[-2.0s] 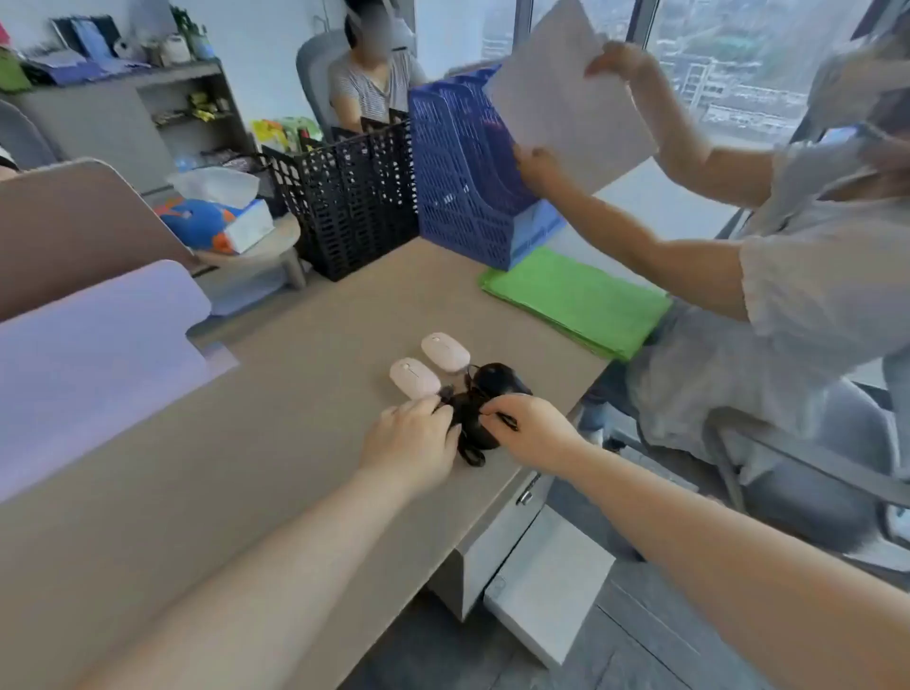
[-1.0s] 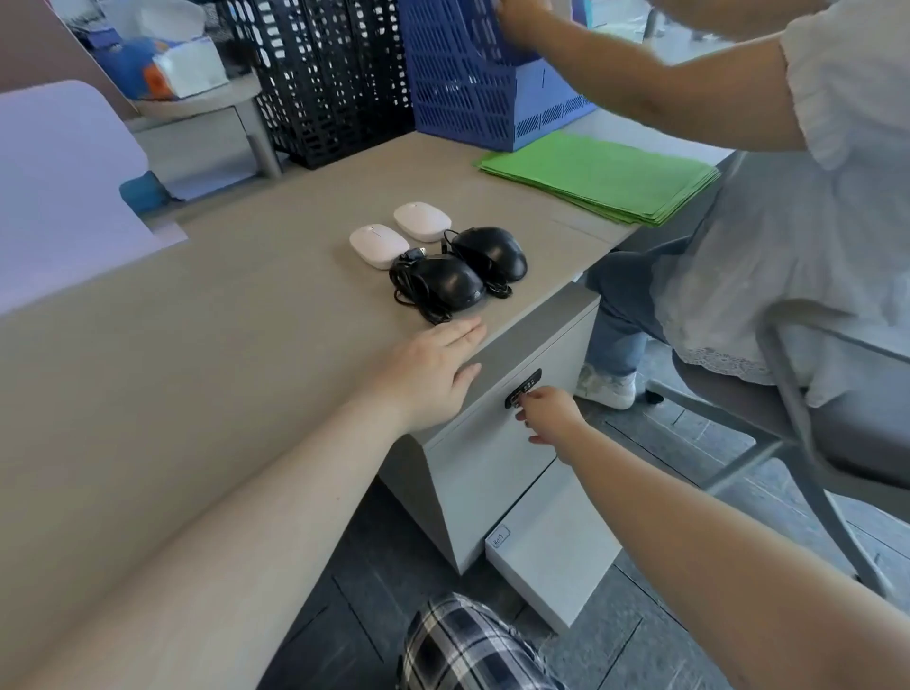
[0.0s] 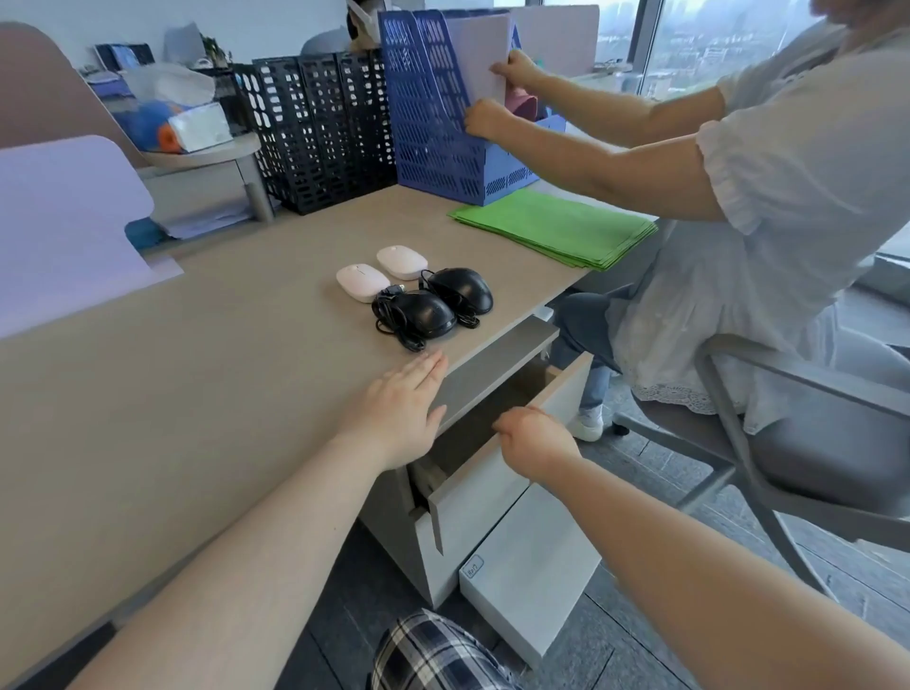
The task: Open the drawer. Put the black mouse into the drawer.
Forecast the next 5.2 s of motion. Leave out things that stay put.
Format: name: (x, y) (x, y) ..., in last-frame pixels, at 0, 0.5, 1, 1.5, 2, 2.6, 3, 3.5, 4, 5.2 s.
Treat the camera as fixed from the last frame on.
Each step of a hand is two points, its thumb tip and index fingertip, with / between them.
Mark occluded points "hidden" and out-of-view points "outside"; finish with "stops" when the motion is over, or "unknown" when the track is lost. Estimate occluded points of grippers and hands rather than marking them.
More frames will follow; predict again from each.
light wooden drawer: (491, 452) (540, 491) (557, 506) (563, 514) stops
black wired mouse: (421, 314) (421, 314) (421, 314) (421, 314) (421, 314) (427, 330) (464, 341) (542, 395) (532, 463) (505, 464)
black wired mouse: (461, 292) (461, 292) (461, 292) (461, 292) (461, 292) (459, 289) (498, 307) (576, 364) (555, 435) (528, 431)
left hand: (444, 399)/(444, 346) (447, 413)/(436, 356) (441, 404)/(434, 363) (424, 358)/(383, 329) (436, 346)/(387, 285) (446, 343)/(417, 295) (488, 363)/(462, 314) (573, 424)/(542, 368) (561, 476)/(536, 434) (501, 492)/(492, 475)
right hand: (511, 427)/(495, 425) (596, 485)/(619, 511) (634, 504)/(654, 528) (548, 391)/(563, 412) (453, 276)/(482, 259) (443, 292)/(462, 289) (487, 312)/(493, 314) (572, 366)/(570, 366) (551, 437)/(553, 437) (537, 430)/(552, 414)

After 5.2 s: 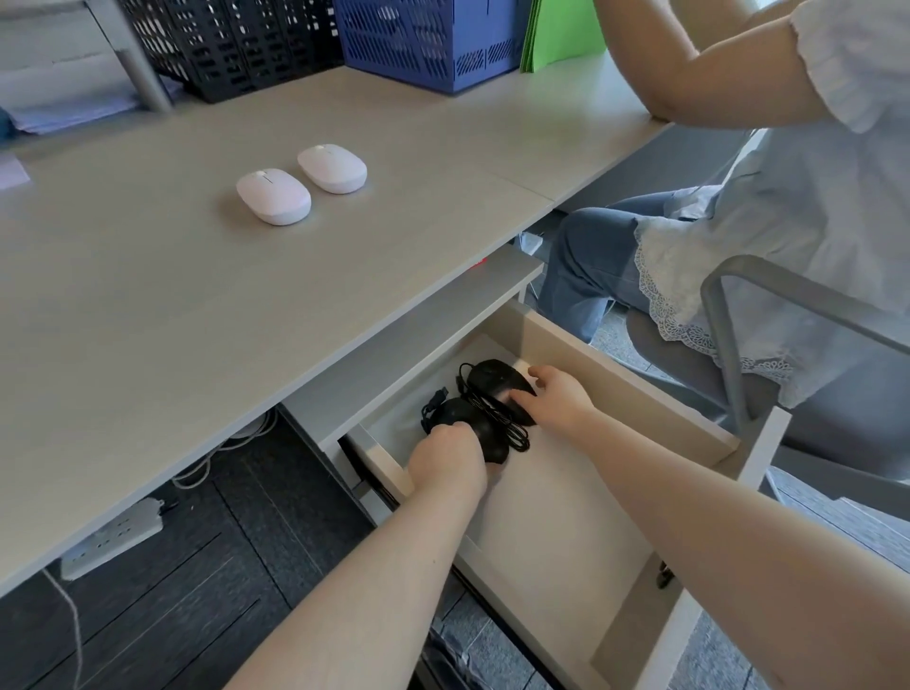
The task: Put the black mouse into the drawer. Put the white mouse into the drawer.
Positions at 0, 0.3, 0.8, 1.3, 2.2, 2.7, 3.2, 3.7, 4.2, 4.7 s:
black wired mouse: (472, 428) (486, 443) (463, 435) stops
white wireless mouse: (273, 196) (273, 196) (273, 196) (275, 195) (291, 244) (469, 388) (559, 505) (562, 510) (568, 518) (548, 534)
white wireless mouse: (331, 168) (331, 168) (331, 168) (327, 165) (361, 210) (540, 337) (587, 446) (570, 457) (567, 464) (588, 490)
left hand: (464, 466)/(455, 444) (475, 425)/(461, 405) (397, 257)/(384, 243) (315, 219)/(245, 174) (348, 266)/(257, 200) (525, 409)/(428, 309) (594, 509)/(511, 433) (589, 533)/(523, 464) (590, 548)/(529, 471) (569, 400)/(540, 337)
right hand: (511, 391)/(531, 369) (507, 354)/(508, 345) (421, 230)/(429, 226) (322, 177)/(364, 146) (349, 221)/(393, 207) (528, 351)/(565, 302) (568, 452)/(592, 412) (565, 475)/(592, 452) (560, 481)/(589, 455) (701, 455)/(689, 426)

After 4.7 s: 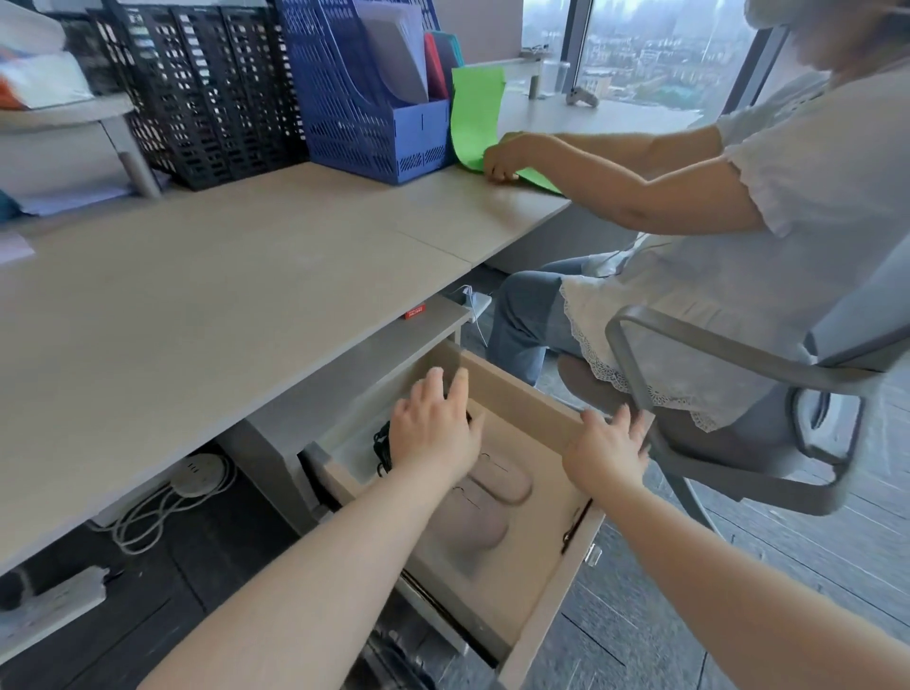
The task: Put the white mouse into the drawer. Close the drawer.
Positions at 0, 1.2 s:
light wooden drawer: (498, 505) (425, 436)
left hand: (482, 406)/(459, 360) (320, 305)/(308, 285)
right hand: (589, 447)/(583, 428) (444, 380)/(429, 396)

